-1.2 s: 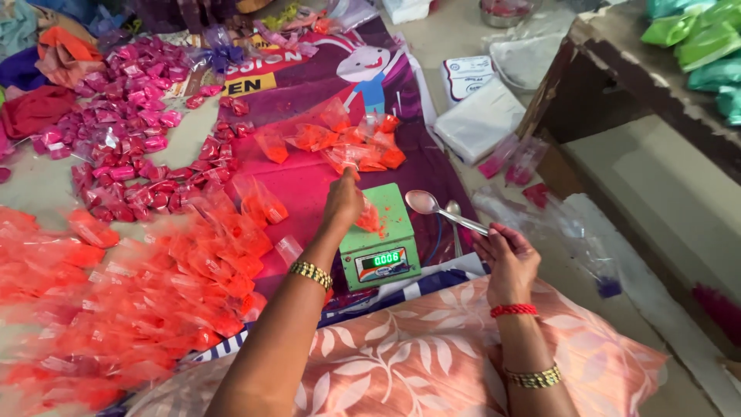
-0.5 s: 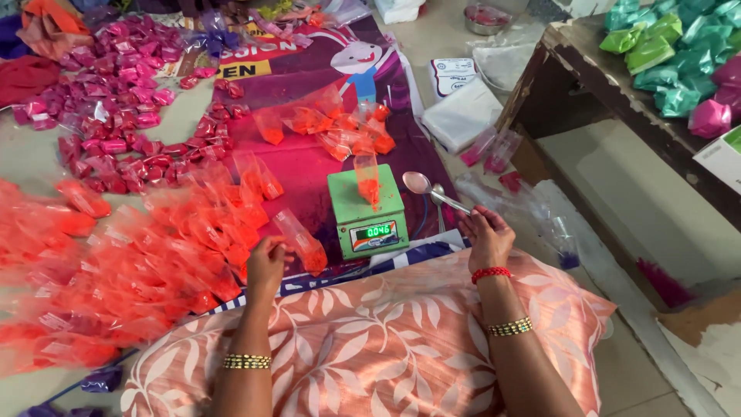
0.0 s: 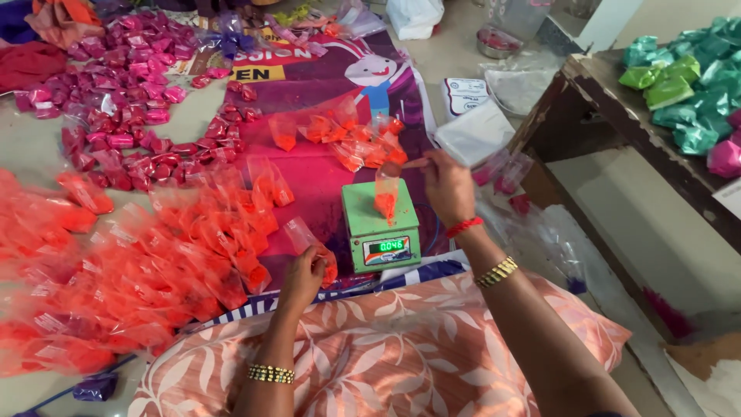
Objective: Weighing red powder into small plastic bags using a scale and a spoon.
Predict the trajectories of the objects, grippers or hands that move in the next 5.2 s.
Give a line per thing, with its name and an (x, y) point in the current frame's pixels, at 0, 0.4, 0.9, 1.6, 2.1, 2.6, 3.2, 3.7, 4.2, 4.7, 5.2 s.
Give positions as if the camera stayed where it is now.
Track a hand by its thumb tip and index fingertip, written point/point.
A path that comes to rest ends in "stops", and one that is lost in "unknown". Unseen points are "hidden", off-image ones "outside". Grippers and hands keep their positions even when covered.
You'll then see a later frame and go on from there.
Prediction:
metal spoon: (412, 164) (401, 177) (405, 186) (438, 174) (423, 191) (352, 241) (342, 246) (406, 167) (397, 187) (410, 191) (427, 183)
left hand: (324, 258)/(323, 252) (351, 233)/(351, 227) (385, 220)/(369, 196) (383, 215)/(367, 192) (340, 214)/(328, 197) (310, 251)/(305, 244) (310, 255)/(303, 244) (348, 225)/(338, 207) (385, 227)/(368, 199) (384, 223)/(373, 198) (380, 222)/(368, 196)
right hand: (429, 162)/(427, 153) (412, 170)/(412, 164) (427, 177)/(423, 171) (481, 180)/(477, 179) (470, 199)/(466, 198) (386, 237)/(383, 235) (363, 257)/(355, 247) (428, 164)/(424, 153) (415, 173)/(409, 168) (437, 178)/(432, 175) (469, 179)/(464, 178)

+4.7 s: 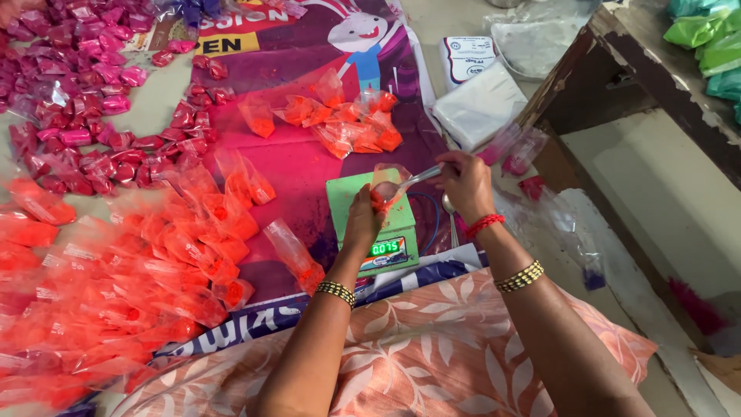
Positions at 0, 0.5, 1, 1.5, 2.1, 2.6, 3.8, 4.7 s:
metal spoon: (411, 181) (432, 170) (497, 199) (498, 211) (489, 210) (459, 221) (430, 172) (404, 168)
left hand: (382, 213)/(368, 184) (377, 211)/(362, 182) (311, 254)/(295, 235) (296, 275)/(288, 264) (301, 273)/(295, 267) (307, 261)/(297, 253) (308, 264)/(296, 243) (378, 203)/(364, 173)
right hand: (443, 163)/(437, 160) (483, 164)/(477, 162) (557, 216)/(551, 210) (553, 229)/(547, 222) (541, 219)/(536, 215) (518, 227)/(512, 223) (483, 174)/(477, 166) (438, 149)/(432, 145)

